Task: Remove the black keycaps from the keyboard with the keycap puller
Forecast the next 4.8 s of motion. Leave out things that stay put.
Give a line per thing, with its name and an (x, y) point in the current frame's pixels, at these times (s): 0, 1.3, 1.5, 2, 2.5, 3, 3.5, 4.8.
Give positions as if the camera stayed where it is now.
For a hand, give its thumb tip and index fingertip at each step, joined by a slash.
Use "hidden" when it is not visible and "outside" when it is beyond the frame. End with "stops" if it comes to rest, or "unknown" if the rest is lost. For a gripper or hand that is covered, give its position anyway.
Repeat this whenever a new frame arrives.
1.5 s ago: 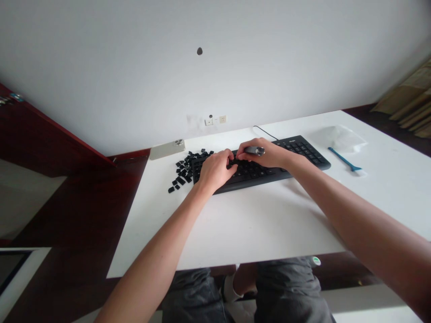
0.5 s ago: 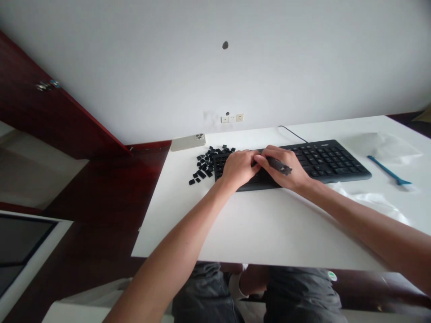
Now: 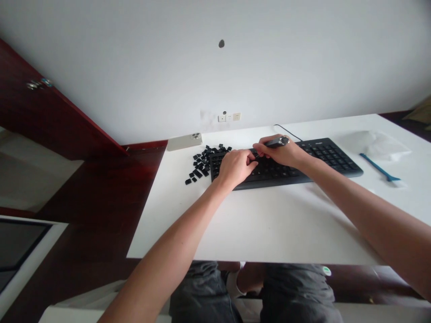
black keycap puller: (274, 144) (277, 176) (276, 176) (276, 176) (295, 170) (302, 160) (300, 156) (282, 140)
black keycap: hidden hidden hidden hidden (261, 157) (214, 148) hidden hidden
left hand: (256, 162)/(254, 162) (257, 162)/(265, 163) (256, 161)/(267, 159) (256, 161)/(268, 160) (257, 158)/(264, 156) (216, 148)/(219, 148) (243, 153)/(247, 154) (257, 168)/(257, 162)
right hand: (254, 145)/(264, 155) (256, 168)/(263, 167) (260, 164)/(262, 167) (264, 164)/(264, 169) (279, 151)/(280, 159) (280, 146)/(284, 156) (273, 148)/(276, 159) (258, 154)/(265, 160)

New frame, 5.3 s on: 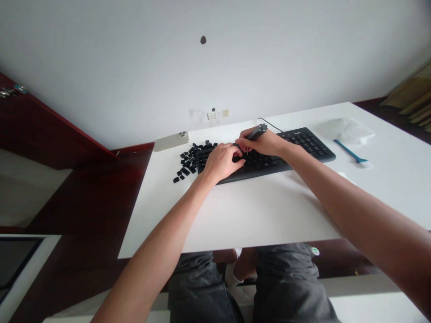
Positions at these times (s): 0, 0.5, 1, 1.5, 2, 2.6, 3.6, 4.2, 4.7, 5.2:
black keycap puller: (255, 134) (255, 136) (264, 154) (267, 168) (268, 169) (273, 166) (281, 149) (278, 152) (271, 148) (266, 140)
black keycap: hidden hidden hidden hidden hidden (246, 158) (202, 145) hidden hidden hidden
left hand: (242, 160)/(241, 158) (242, 160)/(241, 164) (243, 159)/(240, 162) (244, 159)/(247, 156) (245, 160)/(248, 157) (245, 160)/(248, 160) (207, 143)/(208, 144) (249, 164)/(248, 162) (242, 157)/(245, 157) (250, 174)/(247, 157)
right hand: (236, 142)/(244, 149) (235, 147)/(244, 154) (241, 154)/(250, 162) (245, 160)/(247, 162) (248, 159)/(251, 163) (256, 150)/(259, 159) (262, 138)/(261, 143) (256, 147)/(254, 150) (252, 150)/(252, 155) (250, 154)/(251, 154)

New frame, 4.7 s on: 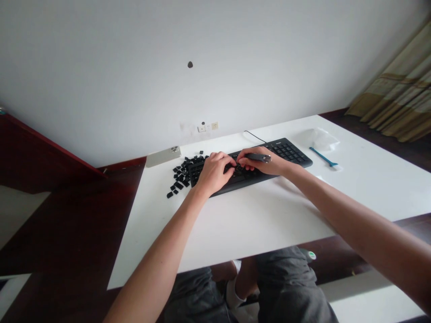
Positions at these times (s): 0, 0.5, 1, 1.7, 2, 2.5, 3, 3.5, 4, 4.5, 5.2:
black keycap puller: (257, 158) (252, 151) (255, 154) (252, 158) (249, 160) (250, 167) (251, 176) (263, 180) (265, 179) (279, 176) (274, 166)
black keycap: hidden hidden hidden hidden hidden hidden hidden hidden hidden (249, 170) (189, 156)
left hand: (232, 168)/(235, 167) (241, 183)/(237, 168) (242, 181)/(237, 173) (241, 179)/(238, 173) (240, 179)/(238, 173) (241, 179)/(236, 173) (243, 178)/(235, 176) (246, 175)/(245, 168) (243, 176)/(250, 169) (244, 174)/(251, 163) (191, 153)/(194, 154)
right hand: (240, 161)/(241, 165) (239, 164)/(240, 164) (242, 163)/(244, 164) (245, 162)/(245, 165) (249, 163)/(244, 168) (250, 164)/(244, 170) (246, 171)/(239, 175) (244, 175)/(244, 173) (245, 173)/(247, 176) (253, 166)/(255, 173) (253, 156)/(250, 162)

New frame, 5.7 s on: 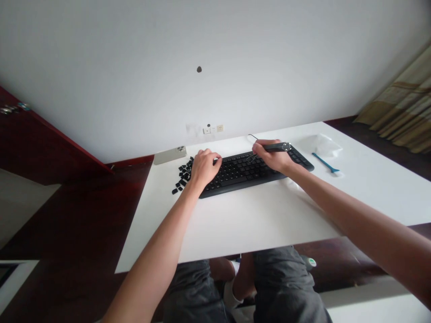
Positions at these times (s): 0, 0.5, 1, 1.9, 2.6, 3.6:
black keycap puller: (275, 147) (272, 157) (272, 158) (266, 162) (258, 152) (262, 161)
left hand: (220, 159)/(221, 159) (248, 179)/(247, 171) (249, 180)/(247, 173) (249, 180)/(247, 173) (247, 180)/(245, 168) (247, 178)/(245, 175)
right hand: (254, 145)/(259, 156) (250, 156)/(255, 160) (252, 158)/(255, 162) (250, 162)/(251, 167) (247, 166)/(251, 166) (262, 165)/(258, 168)

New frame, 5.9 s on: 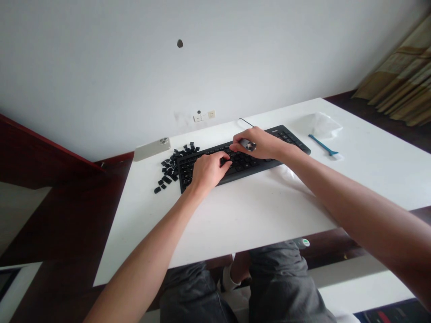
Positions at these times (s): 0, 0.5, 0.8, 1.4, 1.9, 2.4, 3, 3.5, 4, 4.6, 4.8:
black keycap puller: (247, 144) (247, 142) (247, 142) (256, 148) (252, 157) (256, 154) (257, 150) (255, 162) (246, 169) (241, 158) (241, 161)
right hand: (232, 151)/(237, 154) (232, 149)/(235, 154) (232, 149)/(235, 155) (239, 156)/(236, 160) (236, 156)/(233, 161) (238, 152)/(236, 159) (236, 159)/(237, 160) (240, 158)/(237, 163) (242, 157)/(237, 164) (238, 152)/(231, 150) (239, 153)/(232, 156)

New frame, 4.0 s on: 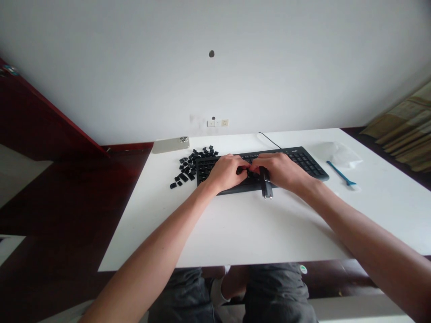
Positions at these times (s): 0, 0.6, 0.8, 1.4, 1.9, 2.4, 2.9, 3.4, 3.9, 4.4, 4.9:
black keycap puller: (265, 181) (262, 170) (262, 173) (262, 165) (264, 156) (266, 165) (269, 166) (284, 150) (282, 161) (278, 161) (281, 166)
black keycap: hidden hidden hidden hidden hidden hidden hidden (251, 168) (201, 149) (199, 150) hidden
left hand: (245, 171)/(253, 171) (248, 169)/(250, 170) (249, 172)/(251, 170) (247, 169)/(248, 172) (252, 169)/(250, 168) (252, 169)/(251, 169) (253, 169)/(252, 170) (252, 169)/(251, 169) (207, 146)/(207, 150) (204, 149)/(204, 151) (242, 166)/(243, 165)
right hand: (263, 169)/(257, 175) (259, 164)/(252, 161) (261, 165)/(253, 166) (254, 162)/(250, 157) (252, 158)/(249, 158) (254, 161)/(249, 158) (257, 159)/(254, 155) (264, 148)/(259, 146) (262, 151)/(265, 153) (260, 153)/(259, 156) (260, 163)/(260, 165)

